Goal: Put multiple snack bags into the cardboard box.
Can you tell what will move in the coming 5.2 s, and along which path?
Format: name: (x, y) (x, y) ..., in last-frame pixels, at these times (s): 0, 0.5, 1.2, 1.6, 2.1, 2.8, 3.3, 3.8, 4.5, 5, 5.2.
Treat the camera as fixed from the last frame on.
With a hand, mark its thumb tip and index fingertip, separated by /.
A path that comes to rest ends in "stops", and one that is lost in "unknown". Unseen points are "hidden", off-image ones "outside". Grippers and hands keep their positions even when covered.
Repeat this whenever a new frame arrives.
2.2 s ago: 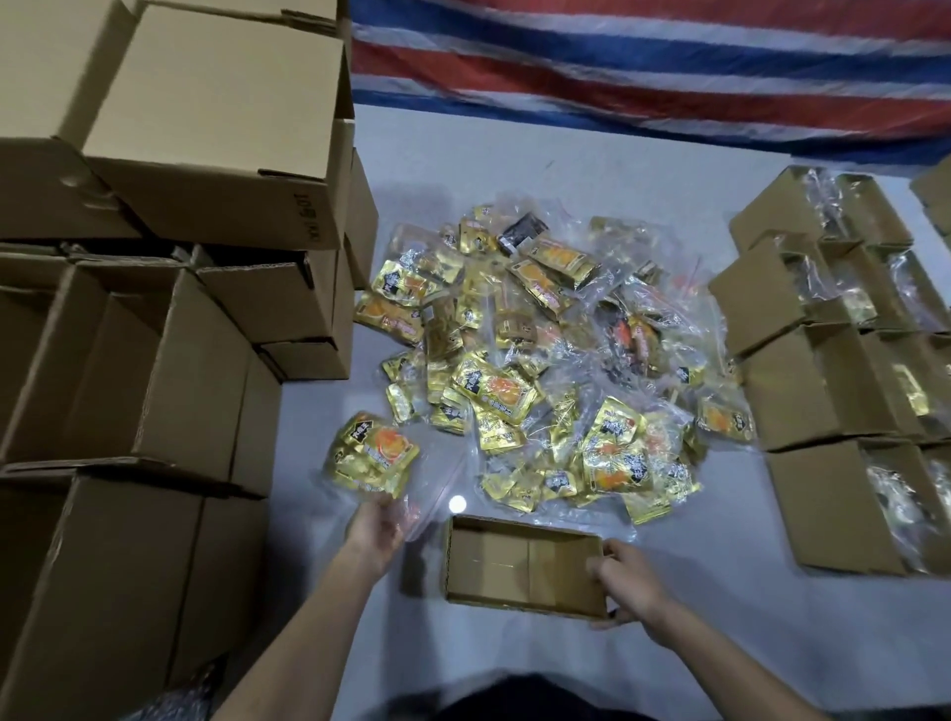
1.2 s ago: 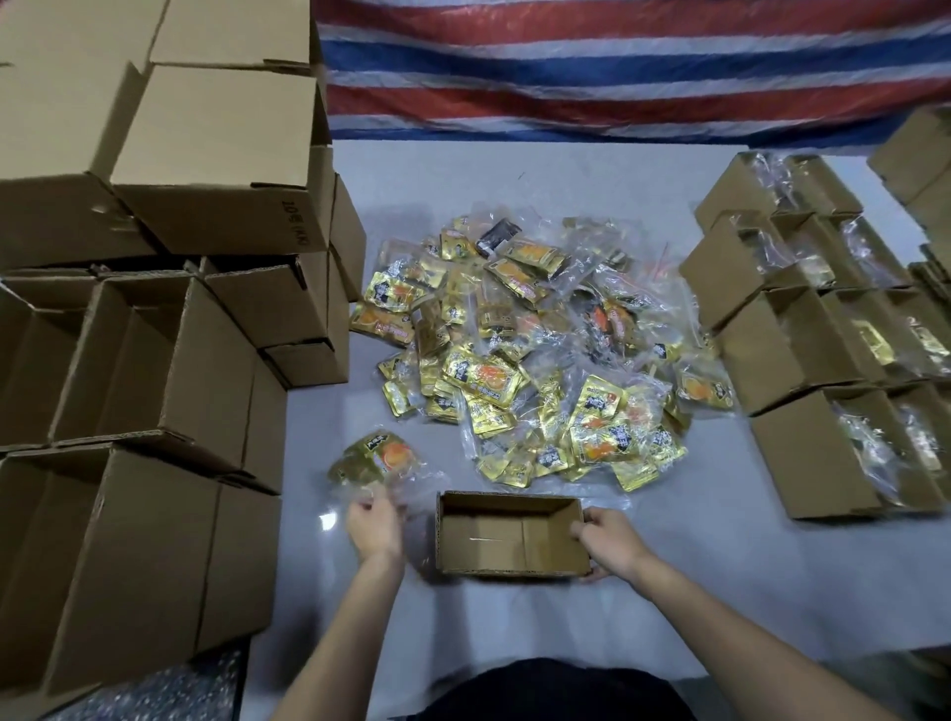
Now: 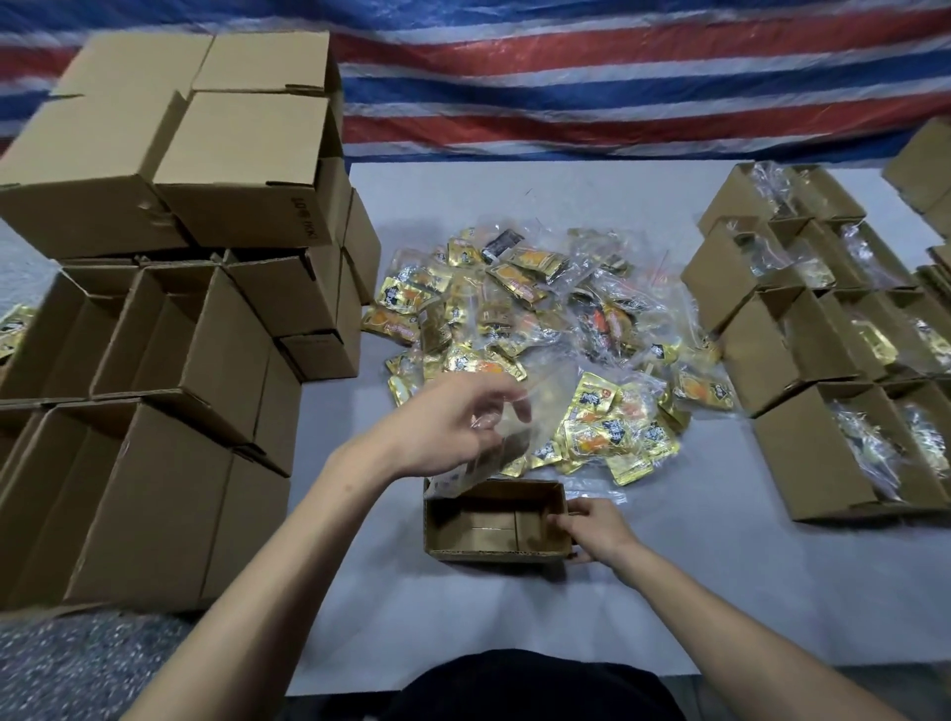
small open cardboard box: (496, 522) (497, 523) (502, 531) (501, 524) (503, 525) (513, 507) (512, 503) (514, 508) (518, 514) (519, 511) (519, 506)
clear zip bag of gold snack packets: (498, 443) (512, 479) (515, 513) (523, 526) (520, 529) (533, 507) (535, 501) (539, 504) (535, 512) (522, 515) (522, 515)
clear zip bag of gold snack packets: (600, 418) (600, 418) (600, 418) (600, 418) (600, 418) (600, 418) (600, 418) (605, 417) (609, 403) (562, 372) (535, 386)
left hand: (500, 428)/(524, 418) (502, 437)/(529, 453) (484, 493)/(512, 507) (505, 519)/(501, 522) (508, 523)/(493, 506) (516, 540)/(512, 519) (516, 540)/(517, 522) (521, 544)/(517, 529) (503, 552)/(504, 521) (491, 568)/(480, 554) (490, 568)/(463, 547)
right hand: (552, 517)/(554, 514) (550, 501)/(550, 513) (554, 501)/(549, 510) (553, 502)/(547, 513) (554, 504)/(557, 512) (578, 472)/(579, 487) (632, 397)/(630, 400) (635, 386)/(642, 394) (618, 378)/(620, 381) (600, 331)/(590, 343) (577, 346)/(571, 362)

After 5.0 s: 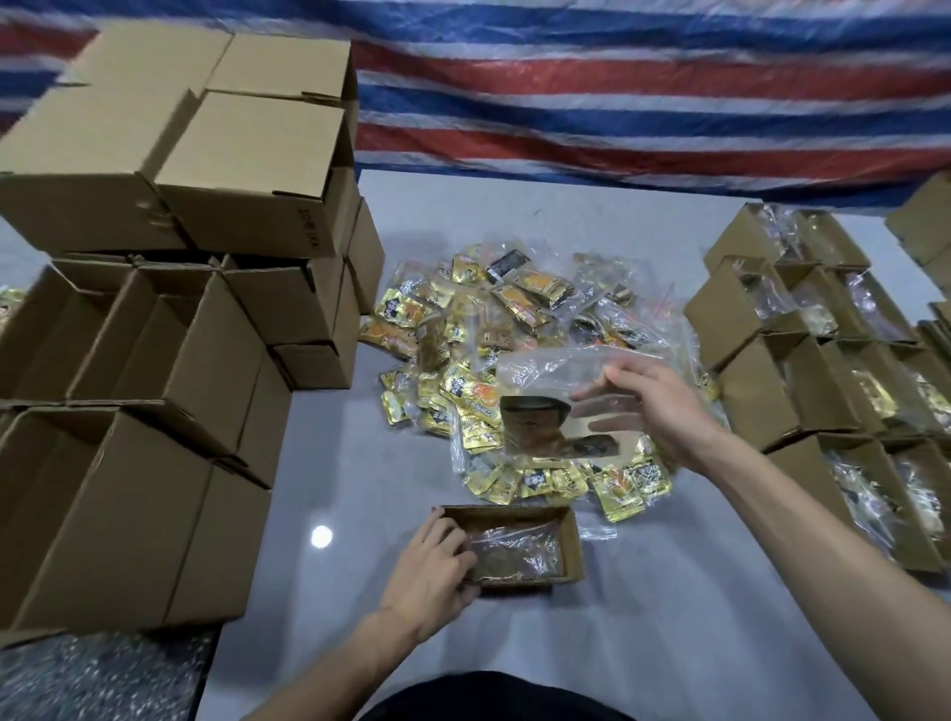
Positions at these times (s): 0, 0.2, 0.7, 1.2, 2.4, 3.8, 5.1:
clear zip bag of gold snack packets: (562, 409) (534, 423) (502, 487) (493, 505) (505, 526) (499, 555) (499, 563)
left hand: (474, 606)/(464, 590) (472, 606)/(447, 582) (479, 568)/(457, 517) (477, 563)/(460, 509) (468, 542)/(468, 541) (455, 531)/(449, 551) (482, 593)/(479, 560)
right hand: (604, 370)/(593, 382) (580, 386)/(573, 403) (540, 442)/(528, 455) (530, 484)/(516, 500) (548, 506)/(541, 508) (548, 562)/(528, 539) (542, 602)/(518, 559)

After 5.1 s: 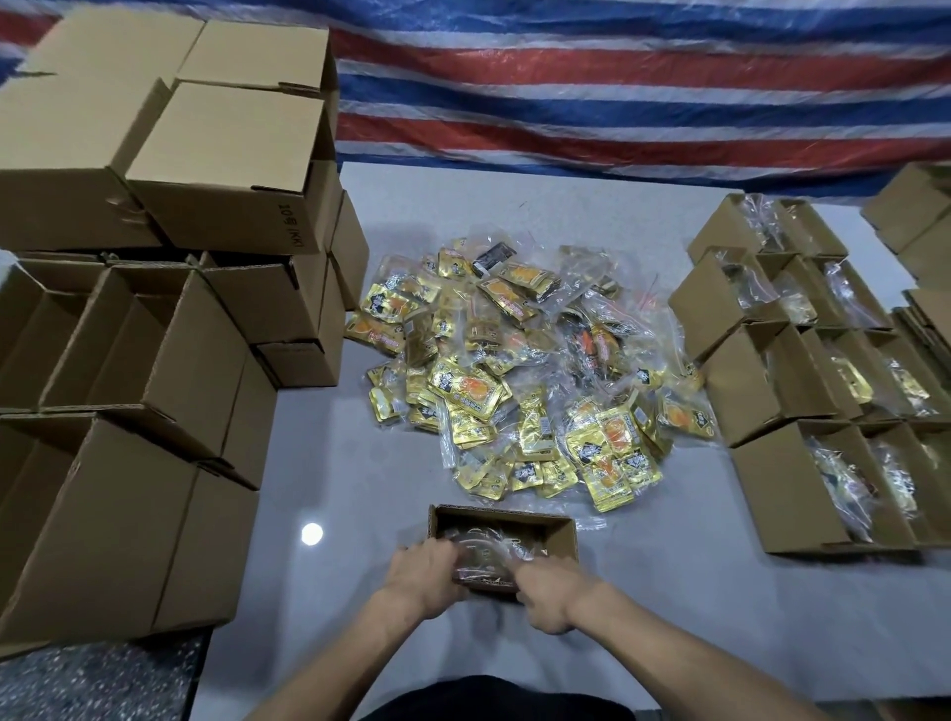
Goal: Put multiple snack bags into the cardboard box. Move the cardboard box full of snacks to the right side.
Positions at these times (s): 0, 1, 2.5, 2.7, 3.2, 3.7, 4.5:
small open cardboard box: (502, 550) (584, 572) (685, 226) (696, 193) (683, 177) (690, 212) (694, 233)
clear zip bag of gold snack packets: (490, 556) (584, 578) (692, 214) (701, 183) (687, 171) (690, 204) (704, 222)
left hand: (474, 586)/(471, 554) (537, 587)/(550, 577) (671, 221)/(670, 238) (679, 191)/(676, 204) (671, 183)/(671, 189) (673, 220)/(682, 225) (711, 231)/(684, 235)
right hand: (534, 592)/(510, 551) (654, 592)/(667, 545) (726, 229)/(736, 223) (730, 187)/(734, 199) (735, 216)/(730, 213) (731, 229)/(725, 247) (738, 239)/(738, 228)

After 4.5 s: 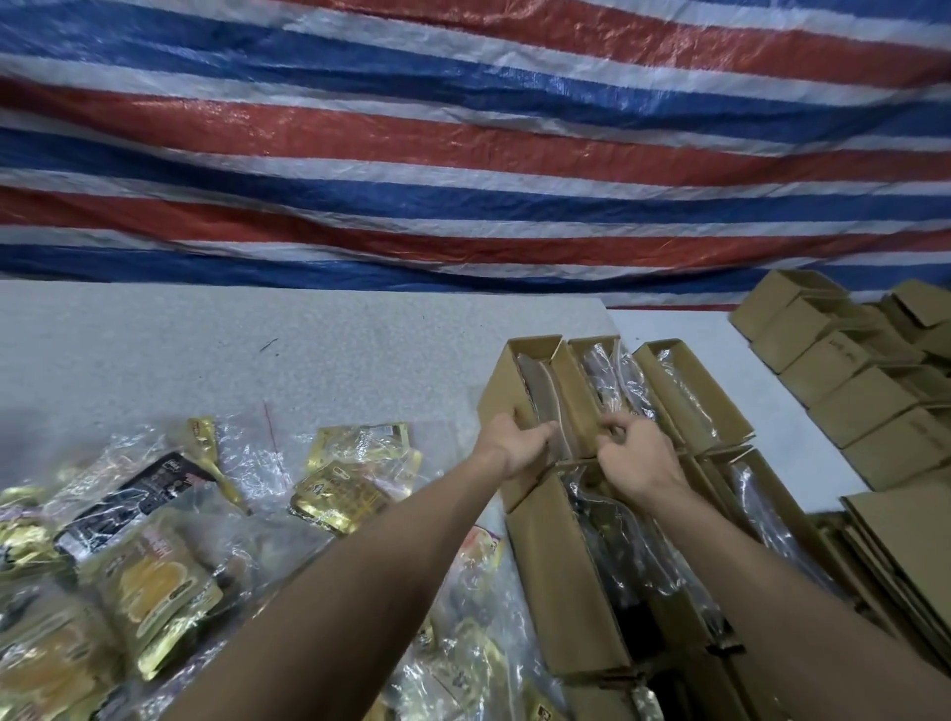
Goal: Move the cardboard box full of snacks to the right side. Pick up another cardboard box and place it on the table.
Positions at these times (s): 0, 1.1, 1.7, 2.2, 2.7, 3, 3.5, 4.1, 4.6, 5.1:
right hand: (600, 440)/(597, 411) outside unknown

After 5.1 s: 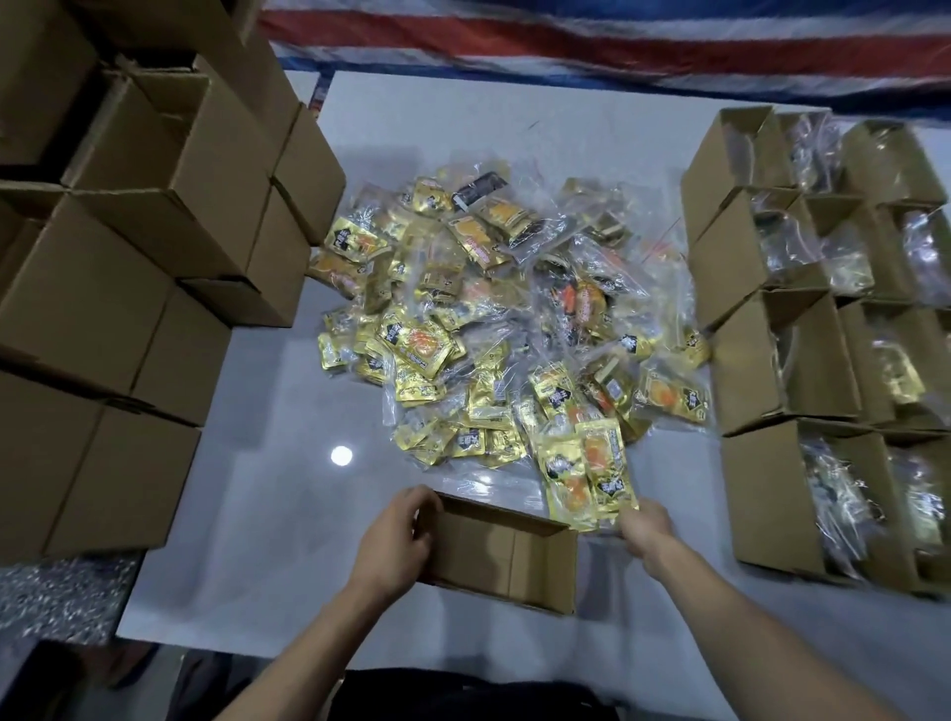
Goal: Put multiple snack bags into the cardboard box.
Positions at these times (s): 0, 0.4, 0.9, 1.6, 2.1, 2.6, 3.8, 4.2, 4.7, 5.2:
small open cardboard box: (498, 550) (499, 553) (500, 551) (502, 547) (507, 549) (517, 544) (508, 568) stops
clear zip bag of gold snack packets: (585, 473) (585, 496) (599, 515) (612, 541) (630, 544) (627, 501) (539, 532) (513, 543) (514, 525) (510, 534)
left hand: (421, 535)/(439, 512) (417, 540)/(441, 514) (422, 529)/(441, 512) (425, 526)/(445, 510) (427, 524)/(447, 509) (446, 510)/(464, 492) (478, 458)/(486, 465) (473, 471)/(476, 487) (471, 492)/(475, 510) (472, 488)/(485, 502)
right hand: (614, 527)/(611, 524) (577, 468)/(614, 433) (591, 463)/(602, 462) (570, 469)/(597, 469) (607, 478)/(616, 490) (665, 436)/(659, 436) (690, 427)/(668, 421) (647, 464)/(617, 457) (581, 537)/(565, 527) (580, 516)/(572, 520)

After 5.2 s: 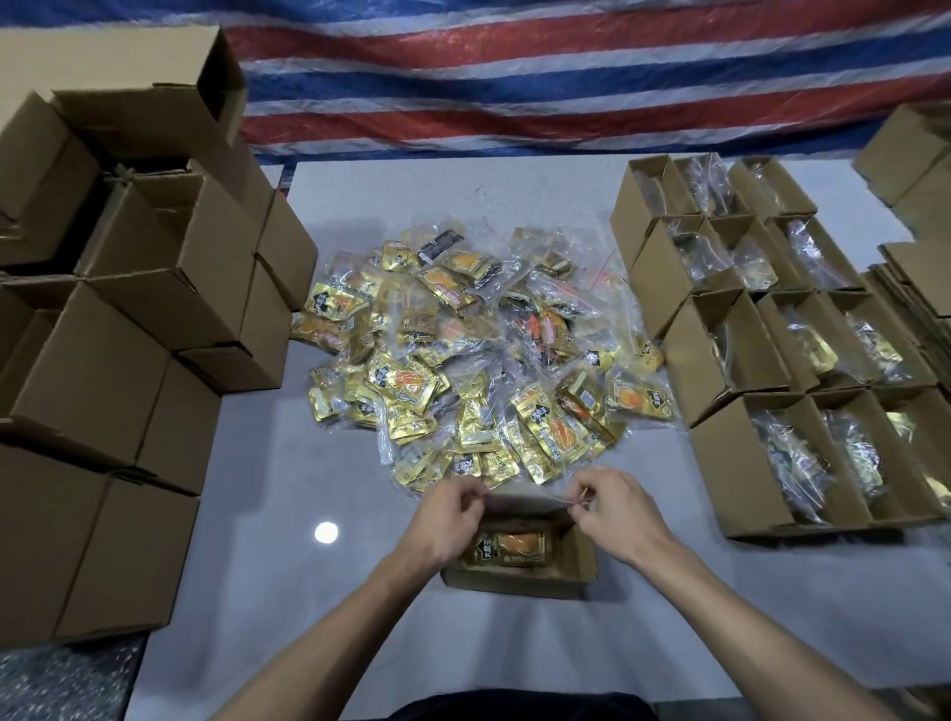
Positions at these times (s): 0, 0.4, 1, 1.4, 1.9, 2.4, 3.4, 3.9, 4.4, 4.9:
small open cardboard box: (520, 551) (520, 551) (521, 538) (528, 531) (531, 497) (533, 492) (537, 520) stops
clear zip bag of red and dark snack packets: (541, 332) (541, 332) (541, 332) (541, 332) (541, 332) (540, 328) (601, 376) (576, 420) (542, 428) (542, 451)
left hand: (477, 498)/(491, 506) (475, 529)/(493, 522) (506, 542)/(501, 535) (452, 514)/(464, 515) (455, 480)/(472, 474) (465, 479)/(477, 474) (515, 460)/(510, 437) (557, 343)/(548, 351) (525, 362)/(531, 368) (487, 399)/(488, 411)
right hand: (578, 505)/(571, 509) (568, 541)/(551, 542) (545, 560)/(545, 562) (540, 460)/(549, 503) (548, 395)/(543, 369) (548, 372)/(545, 376) (610, 320)/(595, 318) (558, 358)/(553, 352) (601, 438)/(588, 436) (611, 426)/(592, 431)

